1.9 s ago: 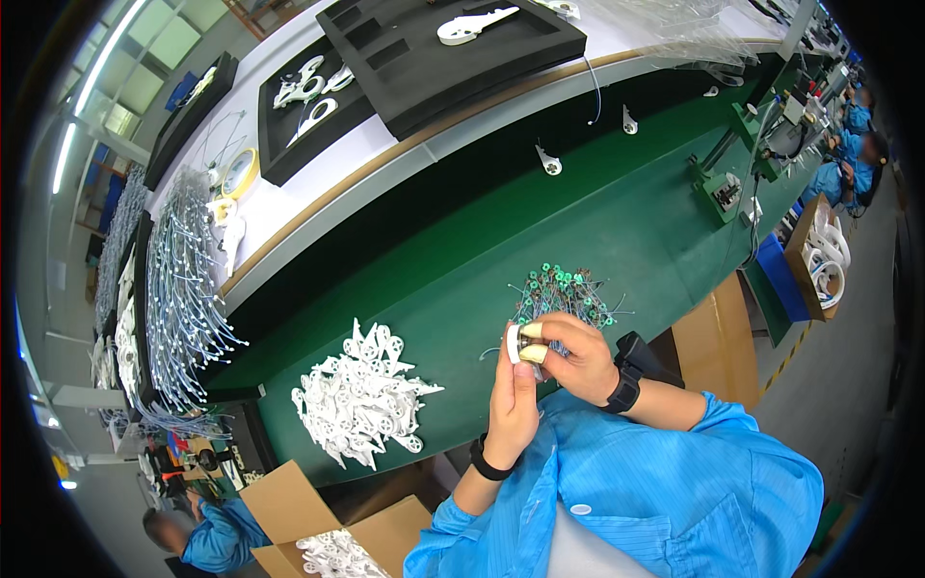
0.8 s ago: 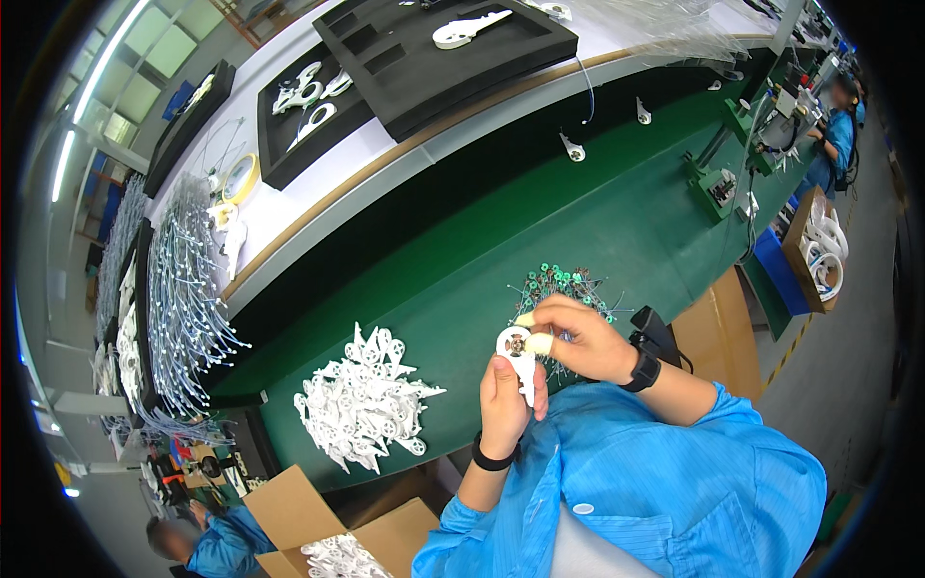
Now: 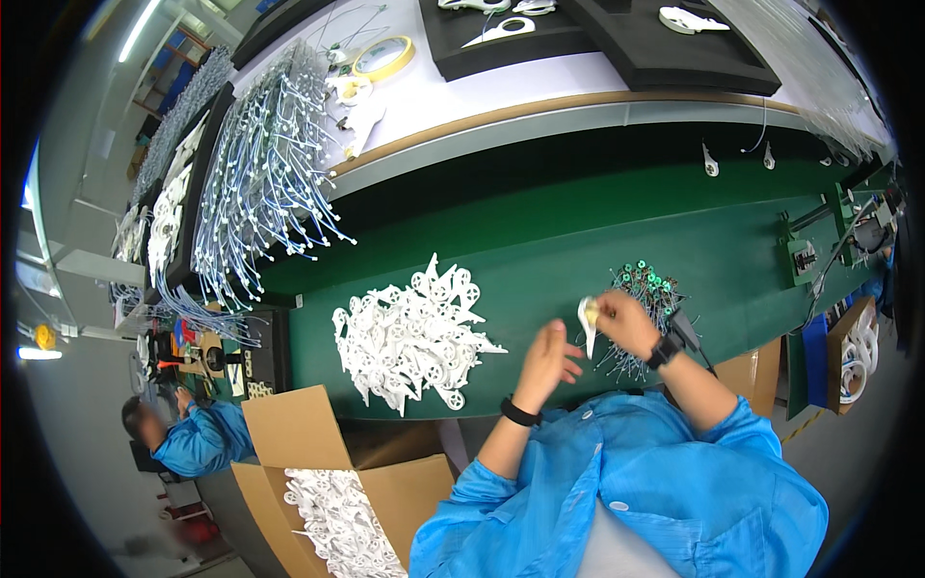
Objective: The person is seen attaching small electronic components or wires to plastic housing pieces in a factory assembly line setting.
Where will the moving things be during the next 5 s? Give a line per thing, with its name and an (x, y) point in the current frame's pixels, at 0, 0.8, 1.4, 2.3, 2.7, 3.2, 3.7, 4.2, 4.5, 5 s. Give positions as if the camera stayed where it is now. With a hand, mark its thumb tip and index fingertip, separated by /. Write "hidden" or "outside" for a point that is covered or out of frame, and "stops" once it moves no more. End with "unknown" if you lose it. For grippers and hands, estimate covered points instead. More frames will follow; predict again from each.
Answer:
white plastic housing: (587, 319) (755, 160) stops
white plastic housing: hidden (440, 271) (506, 367) (591, 329) (600, 336) (595, 325) (597, 331) (595, 329) (600, 328) (602, 338)
small wired circuit board: (591, 312) (628, 175) (628, 175) hidden hidden hidden hidden hidden hidden hidden
small wired circuit board: hidden hidden (641, 283) (681, 333) (655, 328) (603, 336) stops
left hand: (558, 323)/(561, 325) (448, 277)/(441, 268) (495, 349)/(510, 343) (602, 314)/(637, 302) (610, 327)/(641, 307) (621, 335)/(633, 319) (616, 333)/(637, 331) (614, 339)/(632, 313) (636, 344)/(634, 312) (641, 350)/(641, 321)
right hand: (593, 317)/(595, 309) (659, 201)/(667, 199) (653, 289)/(650, 279) (741, 348)/(744, 321) (700, 344)/(707, 319) (649, 353)/(655, 334) (644, 360)/(645, 344) (645, 348)/(652, 330) (649, 342)/(651, 328) (660, 346)/(657, 334)

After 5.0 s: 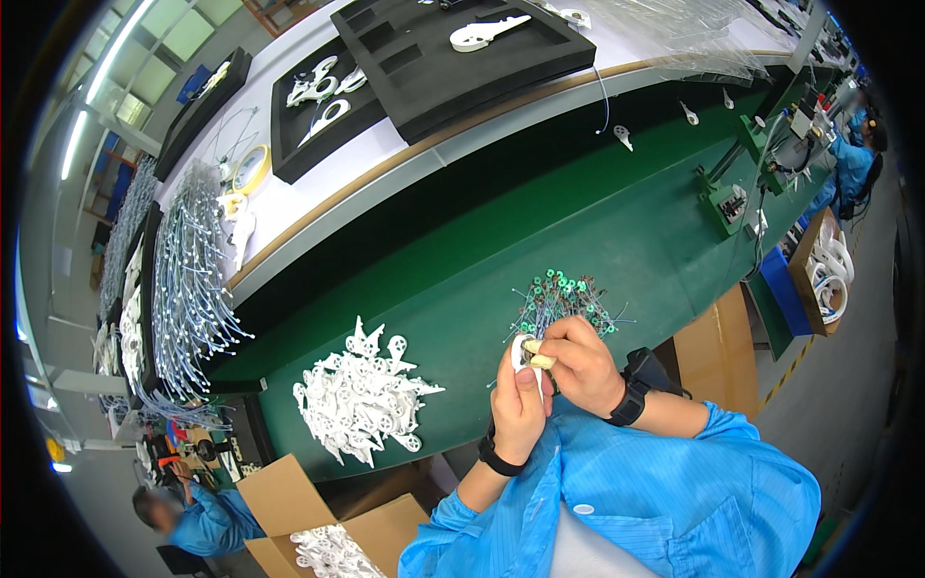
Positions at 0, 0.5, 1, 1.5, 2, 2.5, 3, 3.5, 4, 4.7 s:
white plastic housing: (523, 355) (511, 357) (500, 368) (488, 361) (558, 210) stops
white plastic housing: hidden hidden hidden hidden hidden (385, 345) (466, 387) (505, 367) (518, 357) (511, 356)
small wired circuit board: (529, 351) (518, 350) (507, 354) (518, 344) (531, 223) (531, 223) (531, 223) (531, 223) hidden hidden
small wired circuit board: hidden hidden hidden hidden hidden (606, 300) (591, 287) (651, 270) (592, 344) (570, 377)
left hand: (523, 367)/(526, 338) (510, 366)/(520, 344) (473, 371)/(513, 355) (475, 366)/(496, 356) (397, 347)/(380, 340) (391, 340)/(383, 340) (465, 370)/(460, 372) (497, 350)/(521, 347) (489, 352)/(527, 331) (479, 358)/(508, 334)
right hand: (552, 356)/(540, 347) (537, 359)/(528, 347) (527, 368)/(516, 351) (495, 360)/(495, 350) (561, 248)/(572, 236) (609, 307)/(610, 300) (593, 289)/(595, 283) (652, 281)/(653, 258) (589, 361)/(595, 337) (574, 386)/(575, 373)

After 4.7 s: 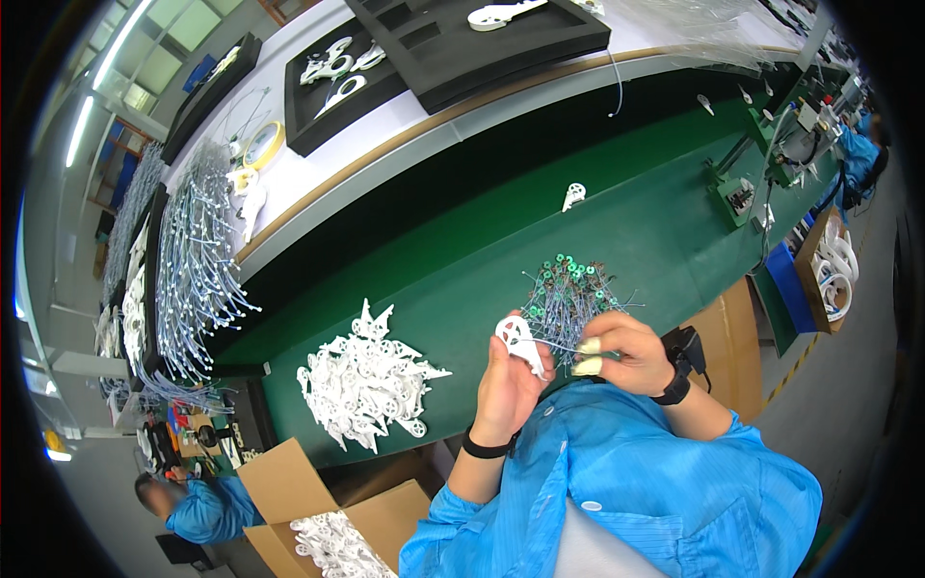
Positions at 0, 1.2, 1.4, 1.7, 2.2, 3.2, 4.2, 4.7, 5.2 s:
white plastic housing: (574, 195) (574, 195) (574, 195) (574, 195) (574, 195) (564, 176) (628, 151) stops
white plastic housing: (519, 341) (521, 344) (518, 340) (515, 348) (523, 346) (503, 172) stops
white plastic housing: hidden hidden hidden hidden hidden hidden (373, 380) (467, 362) (540, 334)
small wired circuit board: (582, 355) (539, 341) (532, 333) (512, 328) (518, 313) hidden hidden hidden hidden
small wired circuit board: hidden hidden hidden hidden hidden hidden (612, 284) (645, 259) (632, 279)
left hand: (490, 336)/(519, 313) (534, 349)/(532, 330) (530, 342)/(529, 322) (474, 332)/(533, 340) (483, 320)/(535, 335) (432, 384)/(438, 381) (387, 379)/(368, 375) (476, 360)/(460, 348) (513, 328)/(547, 311)
right hand: (586, 365)/(589, 351) (548, 347)/(543, 344) (540, 341)/(537, 334) (548, 325)/(539, 307) (541, 323)/(525, 307) (577, 221)/(561, 200) (615, 284)/(624, 279) (646, 268)/(646, 250) (641, 321)/(637, 307)

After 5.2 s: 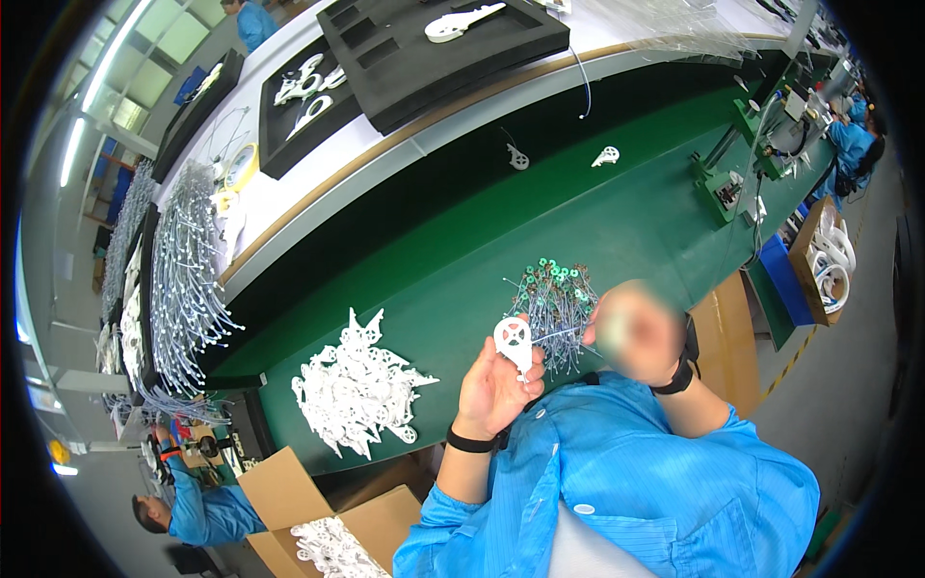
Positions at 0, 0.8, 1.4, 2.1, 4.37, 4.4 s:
white plastic housing: (515, 342) (439, 364) (476, 364) (467, 339) (375, 288) (387, 270)
small wired circuit board: (614, 283) (561, 349) (526, 340) (526, 335) (484, 254) (488, 242)
left hand: (487, 337)/(522, 319) (468, 345)/(495, 319) (506, 356)/(512, 322) (509, 355)/(509, 321) (406, 366)/(414, 363) (398, 367)/(404, 365)
right hand: (613, 330)/(607, 317) (577, 350)/(565, 349) (547, 350)/(533, 336) (535, 351)/(529, 331) (488, 258)/(495, 245) (494, 241)/(503, 229)

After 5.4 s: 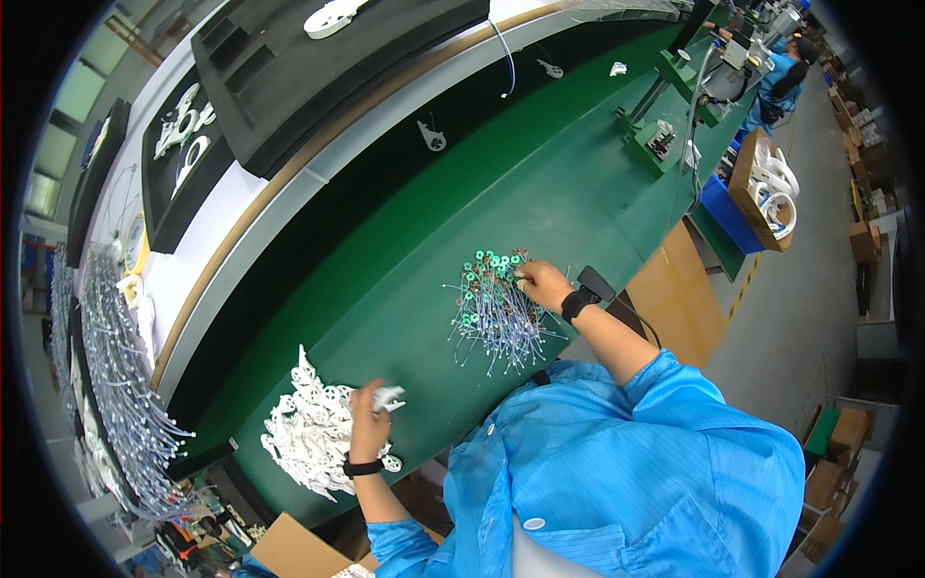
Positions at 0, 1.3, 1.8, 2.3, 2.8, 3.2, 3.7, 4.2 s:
white plastic housing: (386, 397) (472, 363) (462, 374) (450, 379) (446, 380) (448, 382) (453, 388) (453, 391)
small wired circuit board: (519, 276) (561, 309) (520, 350) (465, 384) (459, 380) (457, 382) (452, 382) (451, 387)
left hand: (379, 412)/(379, 383) (442, 365)/(471, 336) (440, 385)/(452, 343) (445, 401)/(440, 361) (454, 399)/(439, 361) (460, 401)/(436, 364) (438, 396)/(464, 372) (431, 401)/(469, 383)
right hand: (521, 285)/(519, 274) (562, 322)/(558, 297) (521, 363)/(518, 335) (471, 392)/(472, 380) (468, 389)/(464, 374) (471, 392)/(465, 372) (479, 382)/(460, 372) (478, 390)/(461, 385)

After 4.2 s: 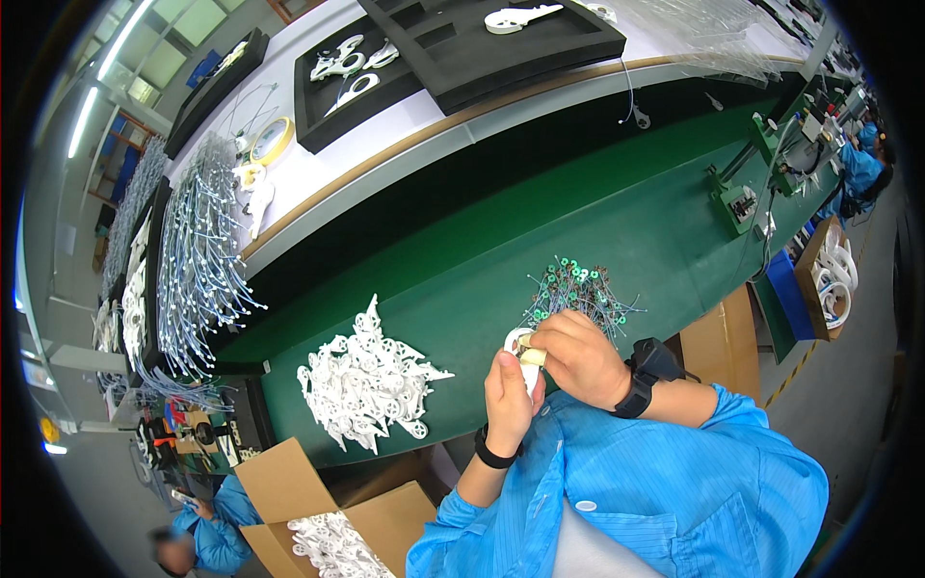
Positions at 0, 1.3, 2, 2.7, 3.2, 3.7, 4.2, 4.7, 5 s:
white plastic housing: (522, 351) (496, 345) (487, 349) (435, 367) (431, 331) (470, 232) (505, 146) stops
small wired circuit board: (523, 344) (516, 342) (505, 338) (510, 340) (489, 314) hidden hidden hidden hidden
left hand: (501, 352)/(536, 351) (509, 352)/(526, 352) (478, 345)/(523, 348) (494, 347)/(522, 353) (447, 352)/(460, 353) (370, 359)/(372, 339) (366, 362)/(366, 348) (376, 359)/(373, 356) (376, 350)/(372, 351)
right hand: (544, 355)/(533, 343) (533, 352)/(526, 347) (530, 340)/(524, 327) (524, 347)/(511, 342) (489, 321)/(490, 302) (617, 265)/(623, 257) (580, 300)/(580, 289) (583, 311)/(579, 296) (577, 300)/(574, 288)

